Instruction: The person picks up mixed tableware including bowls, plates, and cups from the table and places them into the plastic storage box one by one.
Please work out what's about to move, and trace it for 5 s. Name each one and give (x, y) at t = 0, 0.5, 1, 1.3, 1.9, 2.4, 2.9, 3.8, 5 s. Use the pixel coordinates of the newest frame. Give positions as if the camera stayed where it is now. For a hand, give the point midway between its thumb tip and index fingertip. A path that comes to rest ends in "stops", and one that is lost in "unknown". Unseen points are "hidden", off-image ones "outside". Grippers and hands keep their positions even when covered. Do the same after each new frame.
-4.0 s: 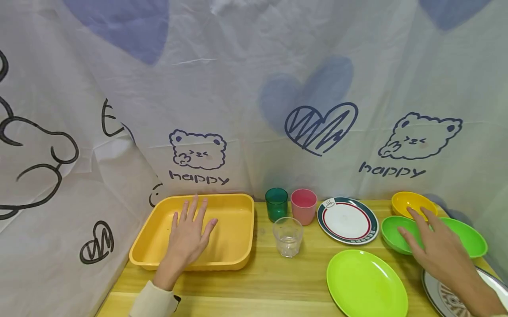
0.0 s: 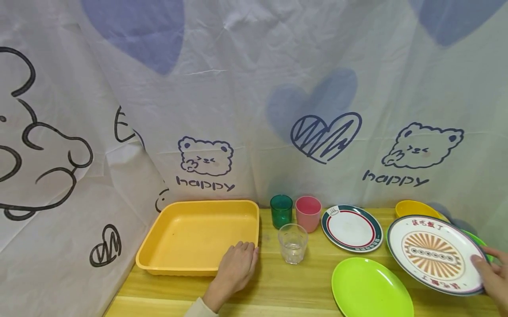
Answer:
white plate with orange sunburst pattern: (434, 254) (415, 248) (393, 242) (383, 240) (363, 238) (347, 237) (334, 235) (309, 234) (279, 233)
left hand: (253, 249) (253, 249) (253, 249) (253, 249) (253, 249) (253, 249) (253, 248) (266, 221) (253, 219)
right hand: (467, 241) (445, 237) (420, 229) (409, 226) (386, 222) (370, 222) (357, 219) (333, 217) (322, 227)

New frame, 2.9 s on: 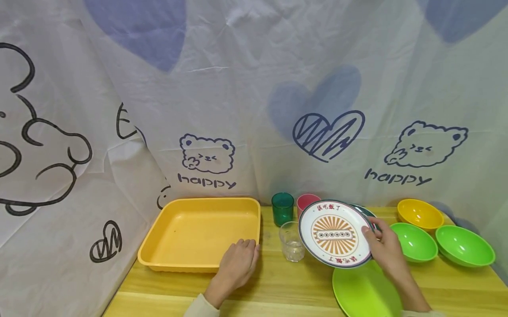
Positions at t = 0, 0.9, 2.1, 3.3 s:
white plate with orange sunburst pattern: (335, 234) (310, 232) (281, 231) (207, 225)
left hand: (254, 247) (267, 219) (255, 217) (188, 217)
right hand: (358, 218) (334, 216) (323, 226) (368, 269)

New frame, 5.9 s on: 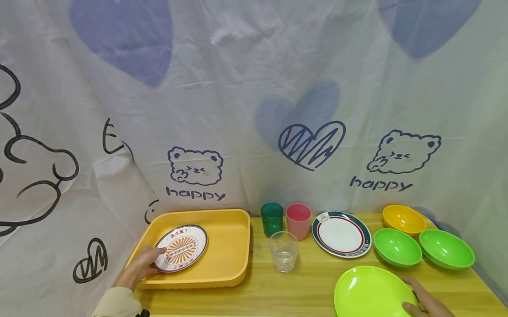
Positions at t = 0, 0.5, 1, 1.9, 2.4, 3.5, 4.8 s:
lime green plate: (376, 299) (385, 285) (380, 270) (372, 242) (357, 228) (352, 214) (328, 223)
left hand: (168, 246) (165, 246) (165, 230) (186, 221) (200, 216) (223, 205) (249, 212)
right hand: (384, 279) (401, 270) unknown

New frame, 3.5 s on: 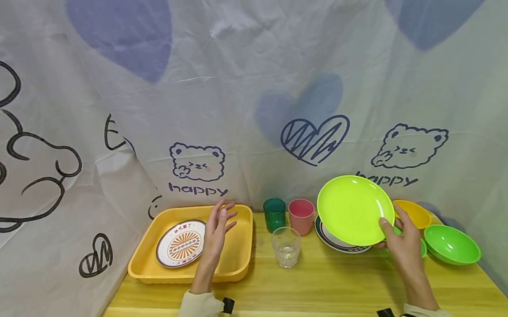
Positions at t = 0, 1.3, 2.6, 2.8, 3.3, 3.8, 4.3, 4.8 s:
lime green plate: (356, 210) (330, 220) (299, 236) (298, 236) (272, 230) (223, 225) (193, 232) (182, 240)
left hand: (225, 201) (252, 208) (269, 218) (268, 220) (247, 215) (202, 211) (175, 218) (162, 225)
right hand: (380, 206) (353, 211) (320, 222) (317, 222) (328, 224) (342, 218) (344, 211) (344, 211)

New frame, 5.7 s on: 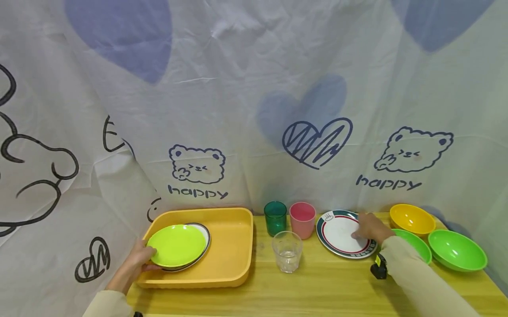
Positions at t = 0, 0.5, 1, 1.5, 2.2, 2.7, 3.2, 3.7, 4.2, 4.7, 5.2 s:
white plate with teal and red rim: (347, 234) (344, 233) (348, 227) (364, 225) (381, 225) (382, 216) (376, 212) (370, 215) (361, 217) (349, 221) (334, 225)
left hand: (158, 241) (166, 246) (167, 245) (165, 244) (177, 224) (192, 211) (202, 205) (212, 206) (225, 209) (237, 212) (249, 218)
right hand: (349, 226) (348, 222) (354, 202) (370, 197) (402, 207) (407, 207) (401, 207) (395, 208) (384, 209) (371, 210) (357, 212)

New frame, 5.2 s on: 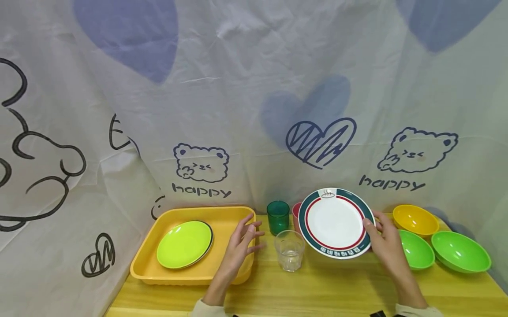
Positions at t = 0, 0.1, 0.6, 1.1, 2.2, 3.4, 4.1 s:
white plate with teal and red rim: (337, 223) (334, 223) (319, 230) (304, 238) (288, 244) (208, 233) (177, 237)
left hand: (252, 217) (254, 218) (261, 221) (265, 224) (259, 223) (186, 219) (155, 228)
right hand: (360, 212) (357, 212) (340, 216) (324, 221) (309, 224) (358, 233) (376, 239)

